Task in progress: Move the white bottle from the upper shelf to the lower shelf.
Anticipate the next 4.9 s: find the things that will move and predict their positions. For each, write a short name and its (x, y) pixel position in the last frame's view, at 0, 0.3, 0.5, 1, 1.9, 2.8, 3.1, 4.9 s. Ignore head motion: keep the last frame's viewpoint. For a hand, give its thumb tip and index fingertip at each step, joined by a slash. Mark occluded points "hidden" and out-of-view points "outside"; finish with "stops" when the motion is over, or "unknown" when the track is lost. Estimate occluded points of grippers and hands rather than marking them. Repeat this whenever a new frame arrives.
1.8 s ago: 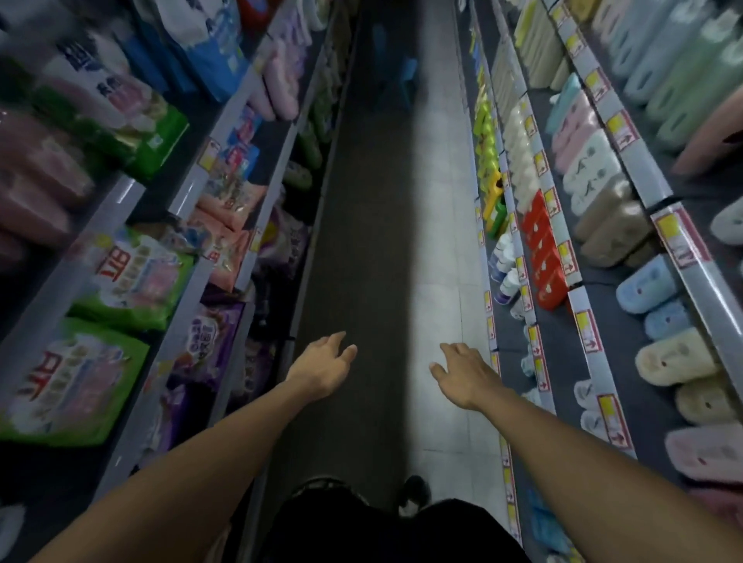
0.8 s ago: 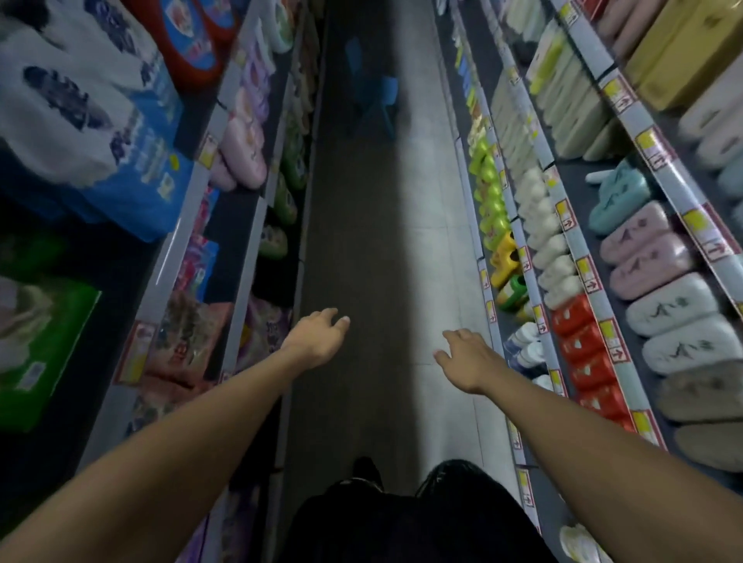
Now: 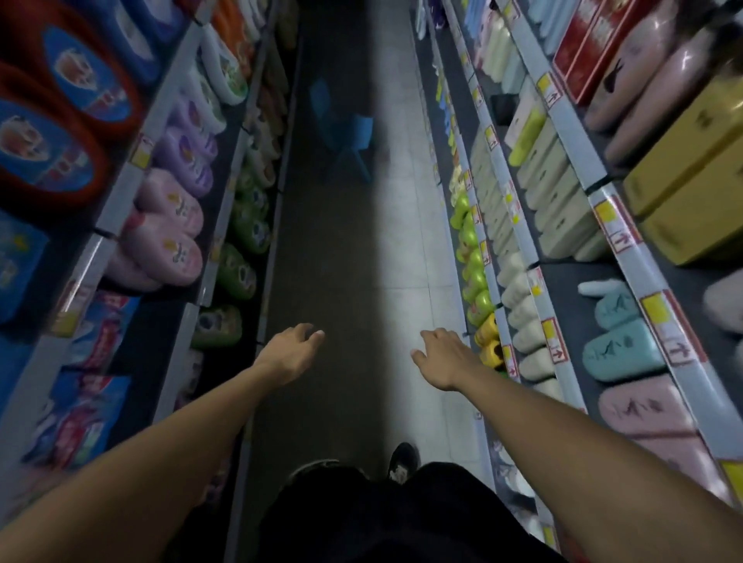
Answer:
left hand: (321, 330)/(310, 324) (328, 273)/(316, 273) (321, 236)/(312, 239) (285, 155)/(281, 162) (334, 77)/(326, 84) (354, 26)/(348, 34) (368, 17)/(363, 25) outside
right hand: (414, 348)/(425, 333) (414, 289)/(424, 279) (402, 256)/(412, 249) (355, 174)/(369, 172) (387, 94)/(396, 99) (398, 37)/(408, 45) (405, 30)/(416, 43) outside/(438, 12)

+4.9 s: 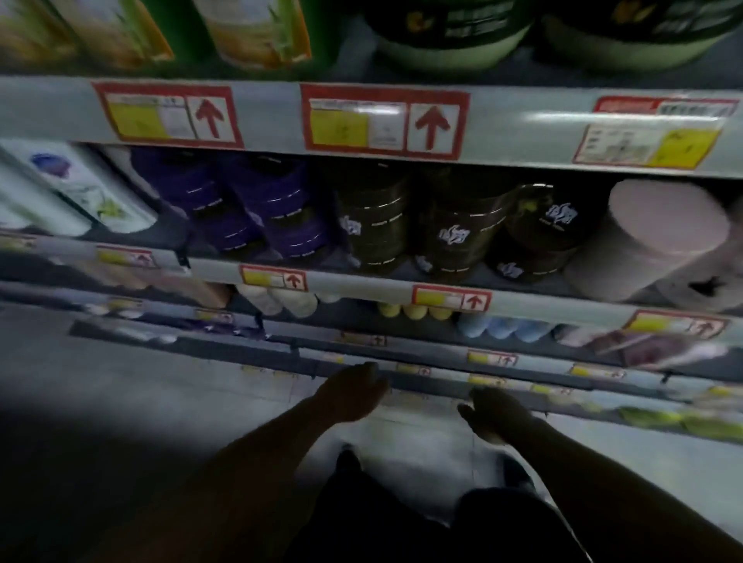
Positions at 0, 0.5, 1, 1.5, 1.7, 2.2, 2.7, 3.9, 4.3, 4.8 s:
white pump bottle: (259, 298) (259, 298) (259, 298) (259, 298) (259, 298) (259, 298) (259, 298) (259, 298) (259, 298) (258, 283)
left hand: (381, 379)/(373, 375) (389, 397)/(375, 386) (409, 407)/(400, 395) (405, 404)/(400, 391) (403, 401)/(401, 393) (403, 413)/(398, 412) (392, 405)/(382, 390) unknown
right hand: (457, 398)/(469, 391) (482, 431)/(494, 424) (486, 431)/(494, 425) (433, 412)/(441, 403) (428, 412)/(435, 401) (411, 430)/(422, 416) (410, 417)/(416, 400) unknown

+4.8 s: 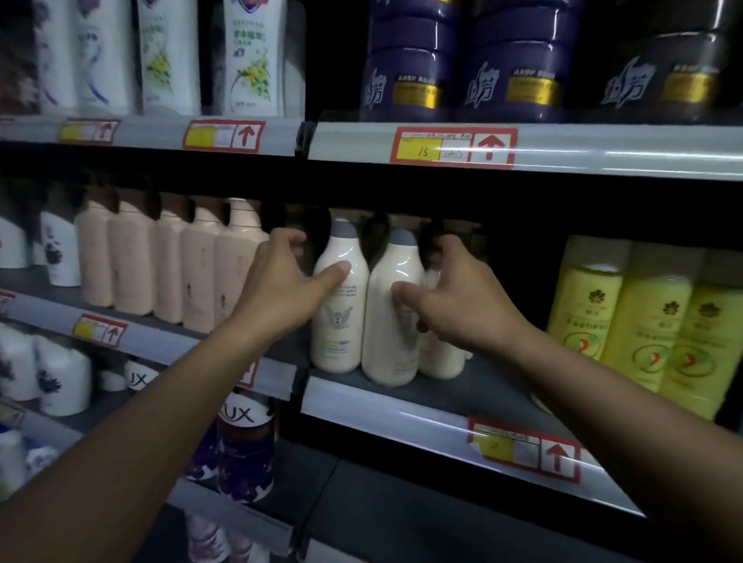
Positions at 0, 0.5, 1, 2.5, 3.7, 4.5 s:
white pump bottle: (339, 296) (335, 292) (317, 303) (374, 476) (369, 449) (369, 450)
white pump bottle: (394, 304) (391, 299) (404, 304) (430, 498) (415, 459) (412, 462)
left hand: (349, 266)/(303, 235) (358, 301)/(330, 251) (342, 340)/(304, 266) (395, 470)/(360, 449) (374, 487)/(354, 460) (364, 486)/(352, 459)
right hand: (393, 285)/(424, 254) (376, 310)/(407, 252) (377, 339)/(419, 274) (422, 481)/(440, 479) (392, 493)/(428, 493) (401, 500)/(428, 505)

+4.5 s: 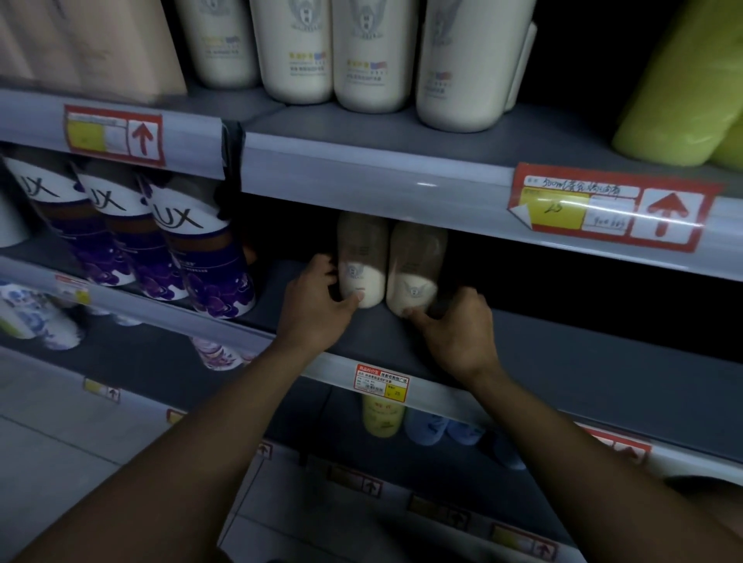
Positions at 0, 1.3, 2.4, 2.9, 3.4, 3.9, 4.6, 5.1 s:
white pump bottle: (362, 260) (377, 269) stops
white pump bottle: (414, 269) (428, 278) stops
white pump bottle: (374, 49) (374, 49) (364, 24) (374, 24) (365, 13) (288, 55) (304, 358) (329, 297)
white pump bottle: (470, 60) (470, 60) (455, 29) (490, 30) (477, 27) (479, 46) (419, 397) (468, 314)
left hand: (359, 297)/(343, 271) (320, 221)/(341, 178) outside outside outside (379, 23)/outside (346, 430)/(288, 381) (364, 342)/(311, 311)
right hand: (402, 307)/(432, 311) (541, 296)/(542, 259) (426, 61)/outside (474, 64)/outside (478, 21)/outside (539, 72)/outside (432, 524)/(456, 398) (464, 370)/(501, 321)

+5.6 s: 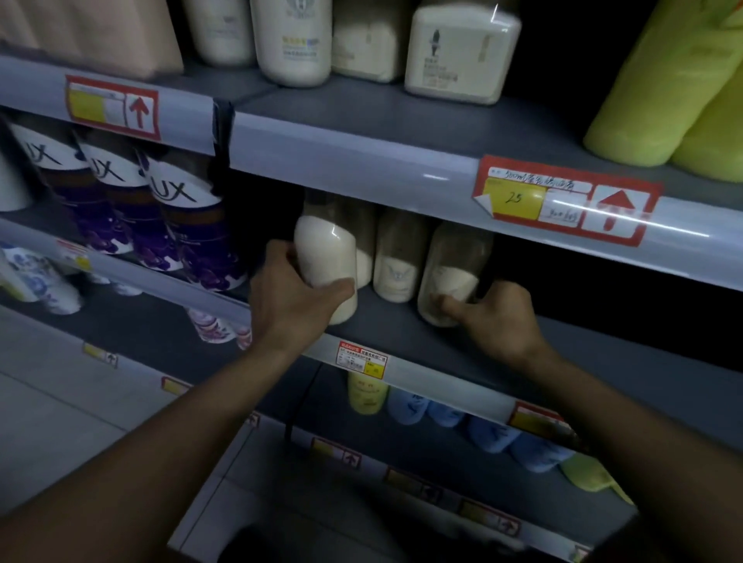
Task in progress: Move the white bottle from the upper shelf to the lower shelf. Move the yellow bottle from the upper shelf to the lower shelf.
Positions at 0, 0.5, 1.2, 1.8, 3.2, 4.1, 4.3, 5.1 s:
white pump bottle: (293, 37) (293, 37) (293, 37) (293, 37) (293, 37) outside (289, 2) (350, 6)
yellow bottle with white cap: (662, 79) (662, 79) (662, 79) (662, 79) (662, 79) outside outside (604, 50)
left hand: (353, 281)/(305, 251) (341, 289)/(307, 248) (336, 289)/(309, 247) (327, 297)/(299, 237) (232, 81)/(207, 10) outside outside outside
right hand: (438, 300)/(459, 303) (438, 290)/(462, 313) (438, 283)/(463, 310) (433, 299)/(453, 309) (505, 212)/(519, 124) (641, 57)/outside (661, 64)/outside (624, 108)/outside

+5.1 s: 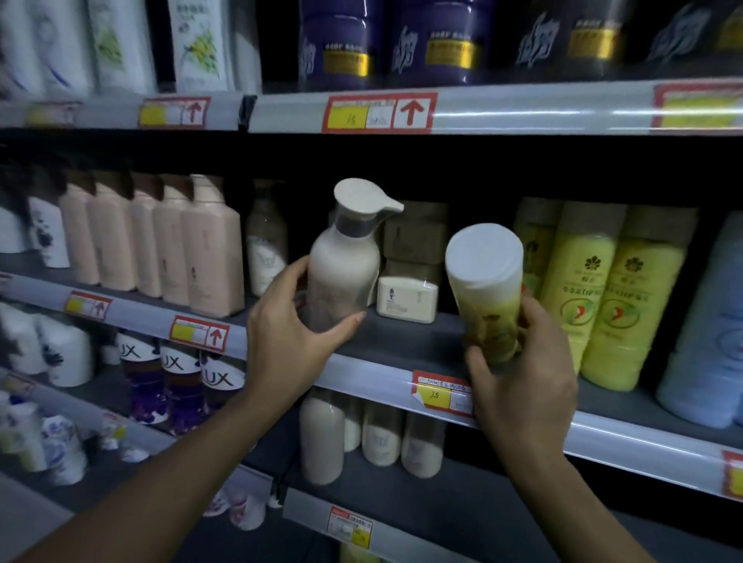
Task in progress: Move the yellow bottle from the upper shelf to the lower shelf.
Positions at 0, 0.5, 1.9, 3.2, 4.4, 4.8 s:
white pump bottle: (345, 261) (320, 301) (368, 449) (360, 420) (346, 412) (344, 411)
yellow bottle with white cap: (488, 296) (531, 323) (492, 490) (500, 448) (490, 424) (490, 424)
left hand: (359, 315)/(315, 258) (342, 385)/(303, 322) (394, 506)/(363, 469) (391, 483)/(354, 453) (386, 479)/(349, 447) (383, 476)/(346, 446)
right hand: (477, 350)/(521, 301) (481, 406)/(539, 351) (476, 540)/(498, 497) (478, 493)/(509, 480) (481, 463)/(500, 472) (480, 464)/(498, 471)

